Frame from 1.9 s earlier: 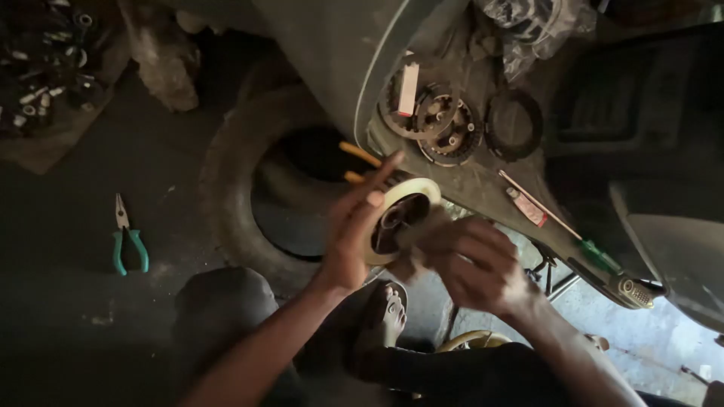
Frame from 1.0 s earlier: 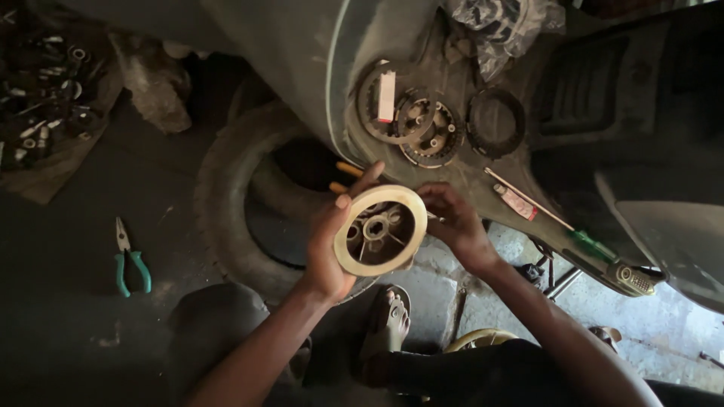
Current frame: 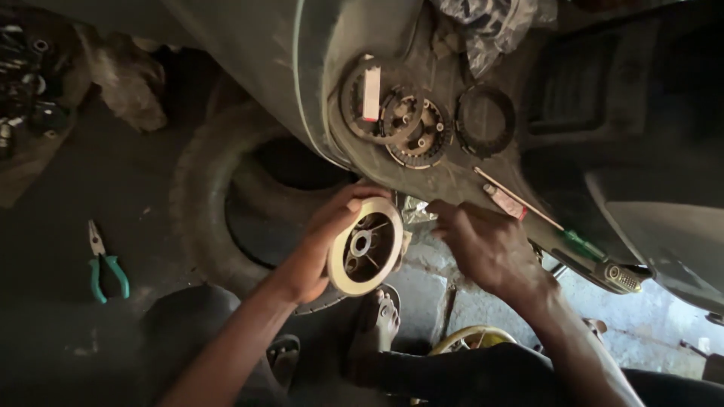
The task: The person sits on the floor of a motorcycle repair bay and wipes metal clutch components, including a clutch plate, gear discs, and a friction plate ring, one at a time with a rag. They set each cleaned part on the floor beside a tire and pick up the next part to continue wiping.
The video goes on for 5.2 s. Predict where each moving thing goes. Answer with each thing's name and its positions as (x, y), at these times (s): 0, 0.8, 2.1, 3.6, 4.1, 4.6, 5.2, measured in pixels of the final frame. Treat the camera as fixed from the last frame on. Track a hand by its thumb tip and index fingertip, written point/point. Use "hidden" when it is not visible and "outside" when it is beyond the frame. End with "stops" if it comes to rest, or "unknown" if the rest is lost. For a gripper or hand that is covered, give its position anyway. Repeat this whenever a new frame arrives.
round metal clutch hub: (365, 245) (371, 262) (356, 232) (329, 221) (333, 222) (323, 227) (361, 252)
orange-handled pliers: (425, 201) (415, 232) (490, 205) (484, 219) (490, 219) (495, 223) (465, 225)
beige rag: (403, 242) (368, 191) (412, 171) (401, 177) (406, 177) (391, 177) (383, 191)
left hand: (356, 203)/(387, 196) (365, 208)/(407, 221) (324, 184)/(370, 192) (314, 165)/(337, 180) (313, 165)/(343, 182) (304, 167)/(337, 187) (339, 205)/(379, 209)
right hand: (448, 221)/(441, 205) (430, 239)/(418, 234) (427, 221)/(420, 212) (442, 232)/(451, 217) (444, 230)/(453, 213) (436, 236)/(439, 217) (425, 248)/(421, 237)

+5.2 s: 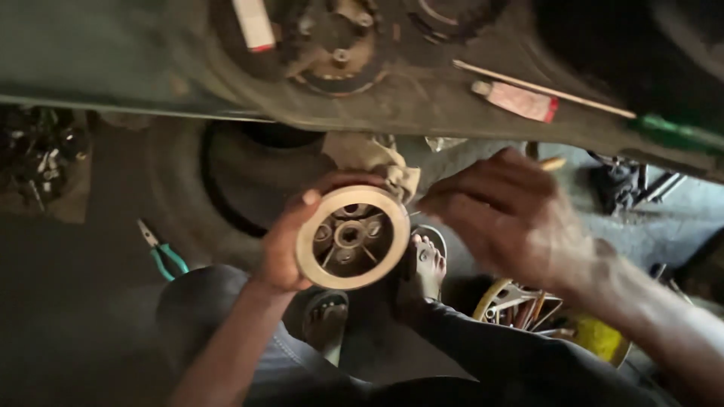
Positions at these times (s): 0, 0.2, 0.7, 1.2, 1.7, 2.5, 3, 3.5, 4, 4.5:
round metal clutch hub: (353, 237) (356, 240) (361, 243) (363, 243) (366, 246) (365, 243) (367, 242) (349, 213) (326, 191) (328, 184)
orange-handled pliers: (486, 187) (459, 174) (486, 141) (491, 142) (494, 141) (500, 149) (498, 136) (511, 192) (490, 166) (445, 244)
beige rag: (371, 161) (369, 161) (379, 156) (382, 156) (387, 157) (389, 155) (382, 154) (396, 165) (396, 190) (400, 175)
left hand: (314, 191)/(375, 181) (315, 192)/(375, 187) (319, 195)/(381, 186) (319, 194)/(383, 186) (321, 199)/(384, 191) (321, 198)/(386, 188) (327, 200)/(386, 185) (292, 183)/(351, 154) (249, 166)/(308, 136) (244, 170)/(296, 130)
right hand: (437, 221)/(424, 211) (442, 200)/(416, 201) (429, 178)/(410, 193) (424, 190)/(420, 203) (434, 195)/(421, 207) (449, 191)/(424, 212) (451, 183)/(426, 210) (481, 168)/(483, 161) (487, 140)/(481, 93) (432, 206)/(411, 193)

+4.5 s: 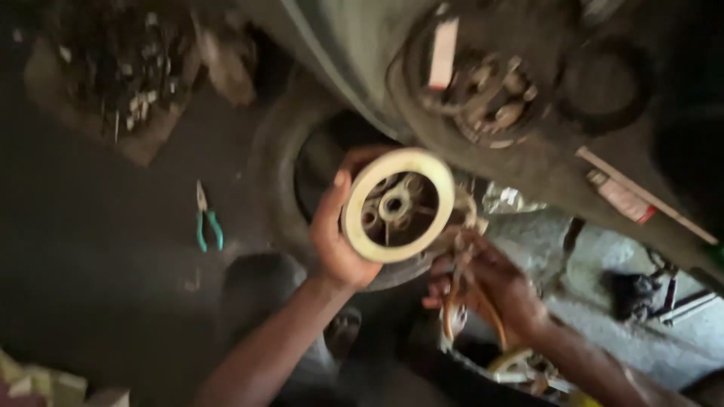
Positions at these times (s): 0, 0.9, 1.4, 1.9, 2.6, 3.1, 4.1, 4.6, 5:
round metal clutch hub: (398, 205) (411, 219) (424, 224) (421, 224) (401, 218) (402, 220) (431, 254) (436, 255) (404, 246)
orange-handled pliers: (466, 288) (480, 212) (441, 235) (435, 248) (472, 208) (437, 205) (459, 177) (438, 186) (404, 186)
beige rag: (463, 211) (454, 247) hidden hidden (452, 240) hidden hidden (493, 230) (456, 186)
left hand: (336, 175)/(383, 155) (350, 189)/(403, 174) (362, 188)/(417, 183) (362, 188)/(414, 184) (342, 214)/(372, 192) (348, 232)/(367, 197) (389, 222)/(435, 197) (403, 212)/(450, 191) (346, 208)/(399, 174)
right hand: (464, 251)/(441, 237) (462, 230)/(484, 182) (434, 257)/(436, 215) (430, 262)/(431, 221) (463, 216)/(474, 190) (431, 231)/(431, 196) (481, 191)/(481, 165) (483, 187)/(468, 186) (461, 231)/(461, 217)

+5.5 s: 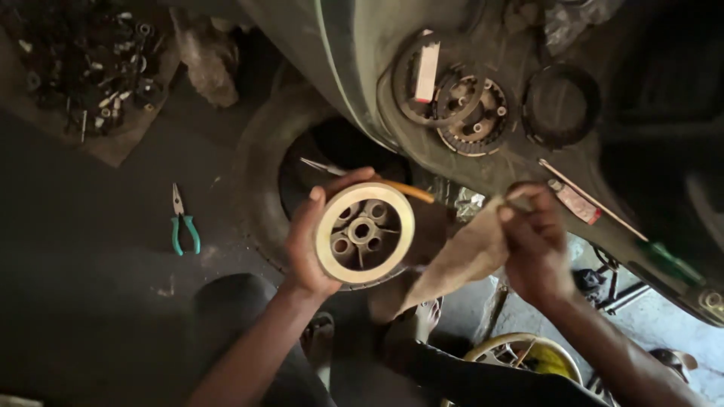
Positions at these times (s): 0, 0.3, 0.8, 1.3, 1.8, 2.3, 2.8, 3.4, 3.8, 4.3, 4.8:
round metal clutch hub: (364, 232) (395, 228) (383, 249) (376, 252) (379, 257) (380, 262) (380, 259) (373, 256) (359, 229) (365, 241) (344, 230)
orange-handled pliers: (368, 179) (385, 170) (379, 182) (373, 186) (377, 191) (377, 192) (370, 188) (364, 188) (353, 181) (340, 187) (337, 180)
beige rag: (458, 258) (479, 217) (423, 236) (408, 243) (406, 253) (392, 256) (387, 253) (380, 257) (374, 275) (410, 209) (394, 224)
left hand: (313, 190)/(365, 174) (355, 180)/(409, 176) (391, 247)/(395, 208) (365, 205)/(400, 203) (368, 210)/(399, 212) (370, 220)/(388, 235) (370, 209)/(388, 209) (357, 208)/(376, 214) (313, 189)/(364, 181) (324, 203)/(371, 189) (290, 201)/(332, 178)
right hand: (498, 221)/(507, 218) (506, 211)/(522, 184) (416, 215)/(426, 199) (401, 217)/(414, 202) (396, 223)/(410, 211) (377, 234)/(388, 221) (372, 220)/(382, 215) (360, 232)/(369, 229) (365, 280)/(365, 275) (397, 207)/(411, 195) (382, 234)/(385, 225)

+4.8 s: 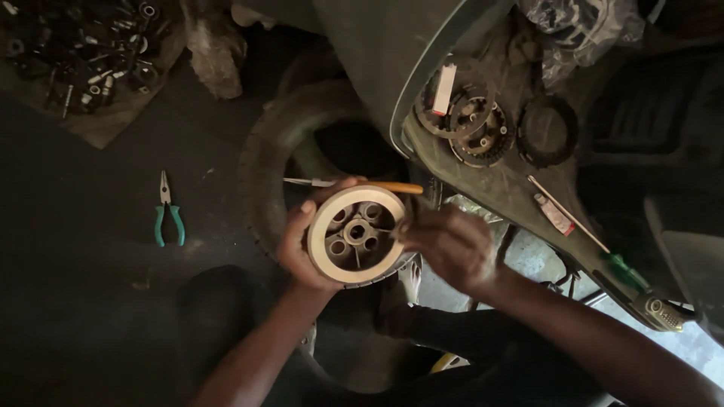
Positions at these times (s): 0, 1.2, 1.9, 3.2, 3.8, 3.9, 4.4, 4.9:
round metal clutch hub: (358, 234) (350, 211) (369, 228) (375, 219) (351, 222) (355, 222) (374, 224) (368, 231)
orange-handled pliers: (355, 184) (334, 165) (360, 183) (367, 188) (339, 180) (342, 181) (364, 187) (364, 192)
beige rag: (407, 232) (391, 258) (402, 249) (390, 220) (427, 260) (428, 263) (378, 249) (398, 218)
left hand: (306, 200)/(351, 182) (295, 196)/(322, 163) (314, 201)/(353, 174) (345, 203)/(371, 185) (305, 198)/(340, 180) (306, 199)/(341, 178) (333, 202)/(366, 186) (338, 215)/(367, 193)
right hand: (394, 241)/(399, 232) (408, 256)/(395, 236) (400, 278)/(409, 261) (361, 239)/(347, 229) (480, 264)/(476, 254) (480, 266)/(476, 252) (363, 288)/(353, 270) (370, 242)/(402, 201)

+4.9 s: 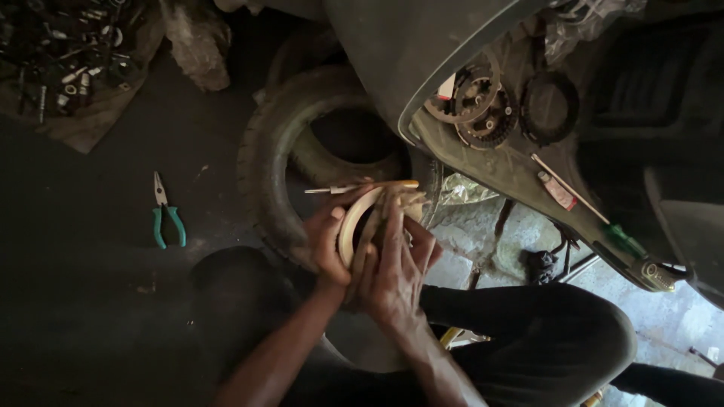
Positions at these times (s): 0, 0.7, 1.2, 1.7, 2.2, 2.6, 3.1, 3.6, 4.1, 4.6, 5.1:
round metal clutch hub: (368, 228) (357, 239) (356, 224) (384, 228) (376, 232) (363, 230) (369, 242) (375, 237) (375, 243) (357, 233) (356, 232)
orange-handled pliers: (362, 188) (360, 196) (342, 181) (367, 190) (363, 192) (347, 188) (347, 199) (355, 193) (360, 200) (332, 194) (334, 197)
beige rag: (398, 215) (387, 223) (382, 267) (380, 248) (412, 213) (404, 247) (393, 209) (407, 210) (402, 225) (385, 211) (383, 202)
left hand: (336, 212)/(365, 188) (338, 218)/(367, 197) (303, 206)/(341, 182) (373, 236)/(357, 211) (372, 243)/(343, 210) (309, 213)/(346, 188) (363, 230)/(366, 201) (346, 209)/(379, 194) (342, 217)/(382, 203) (321, 209)/(355, 192) (324, 208)/(351, 191)
right hand: (370, 240)/(402, 197) (371, 244)/(386, 220) (374, 282)/(375, 268) (373, 280)/(363, 262) (385, 238)/(409, 207) (382, 279)/(399, 251) (366, 266)/(357, 248) (396, 247)/(396, 231) (389, 247)/(398, 239) (367, 249)/(361, 226) (362, 246)/(367, 227)

